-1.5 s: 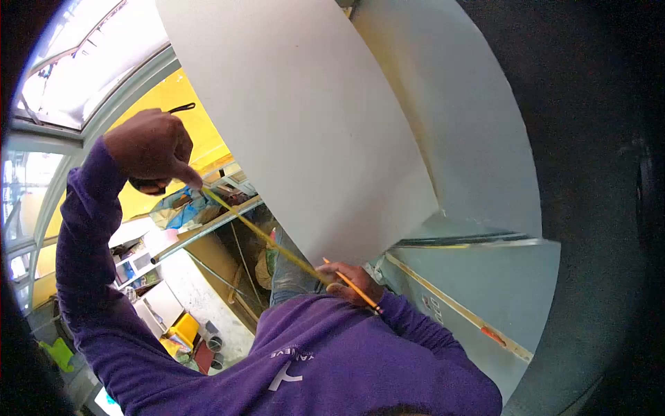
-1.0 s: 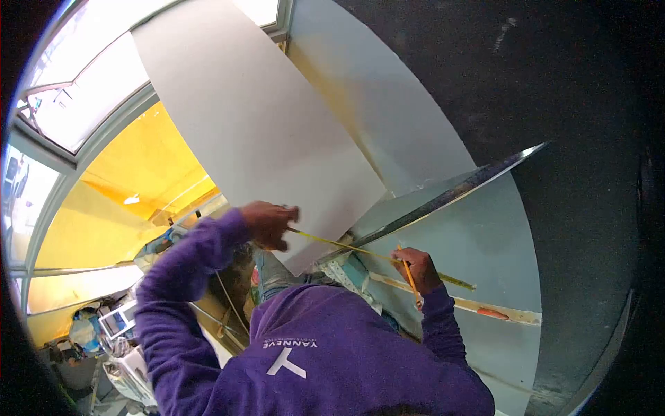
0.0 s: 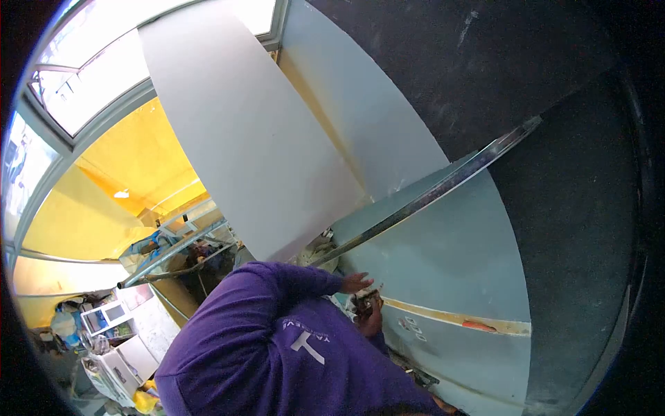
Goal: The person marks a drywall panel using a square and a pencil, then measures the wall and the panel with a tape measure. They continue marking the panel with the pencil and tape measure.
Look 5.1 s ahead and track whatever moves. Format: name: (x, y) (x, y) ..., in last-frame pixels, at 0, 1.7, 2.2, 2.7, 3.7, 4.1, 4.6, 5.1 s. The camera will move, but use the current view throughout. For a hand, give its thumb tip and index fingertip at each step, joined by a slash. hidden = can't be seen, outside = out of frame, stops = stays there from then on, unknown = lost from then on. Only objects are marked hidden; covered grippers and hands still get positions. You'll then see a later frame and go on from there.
tape measure with yellow blade: (363, 303) (328, 250) (328, 241) (477, 114) hidden hidden hidden hidden
yellow pencil with eraser: (376, 292) (346, 221) (348, 220) (581, 175) hidden hidden hidden hidden
left hand: (372, 283)/(369, 274) (336, 223)/(347, 237) (334, 255)/(332, 238) (109, 132)/(107, 116) unknown
right hand: (377, 298)/(365, 296) (341, 231)/(344, 237) (333, 250)/(341, 243) (567, 161)/(564, 159) unknown

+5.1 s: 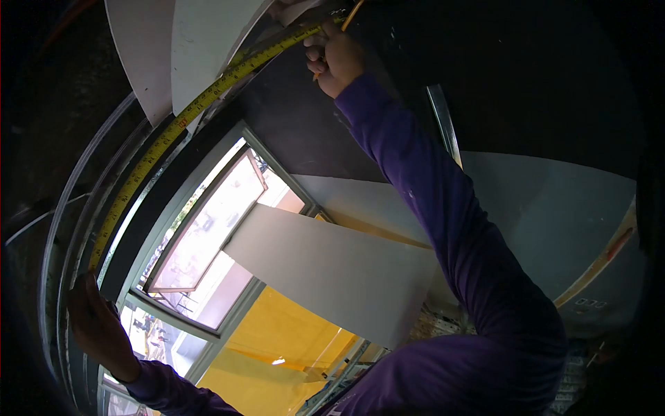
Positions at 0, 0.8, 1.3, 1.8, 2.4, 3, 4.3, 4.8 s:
tape measure with yellow blade: (182, 123) (305, 294) (309, 300) (318, 296) (317, 292) (299, 268) stops
yellow pencil with eraser: (346, 24) (315, 256) (312, 270) (325, 270) (324, 263) (321, 213) stops
left hand: (90, 290)/(84, 273) (307, 332)/(304, 323) (312, 321)/(314, 318) (316, 311)/(318, 307) (314, 308)/(314, 306) (277, 298)/(279, 304) (280, 296)/(283, 301) (281, 297)/(284, 300)
right hand: (327, 23)/(312, 28) (305, 266)/(319, 277) (310, 276)/(313, 271) (323, 278)/(328, 278) (323, 269)/(328, 272) (323, 217)/(331, 217) stops

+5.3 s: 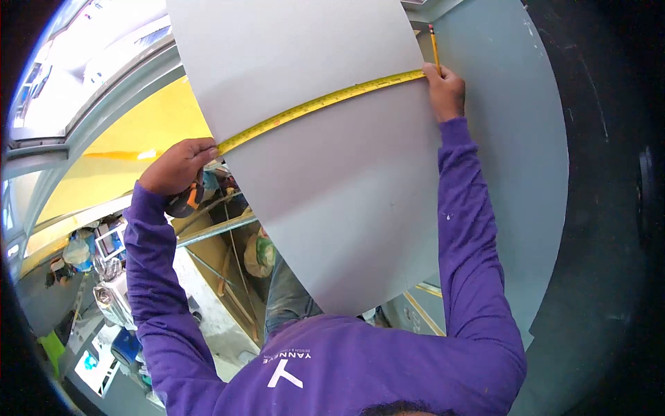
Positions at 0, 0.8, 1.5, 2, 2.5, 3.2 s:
tape measure with yellow blade: (306, 108) (291, 114) stops
yellow pencil with eraser: (435, 51) (381, 82) (363, 75) stops
right hand: (424, 65)/(425, 71) (337, 88)/(330, 85) (324, 98)/(320, 94) stops

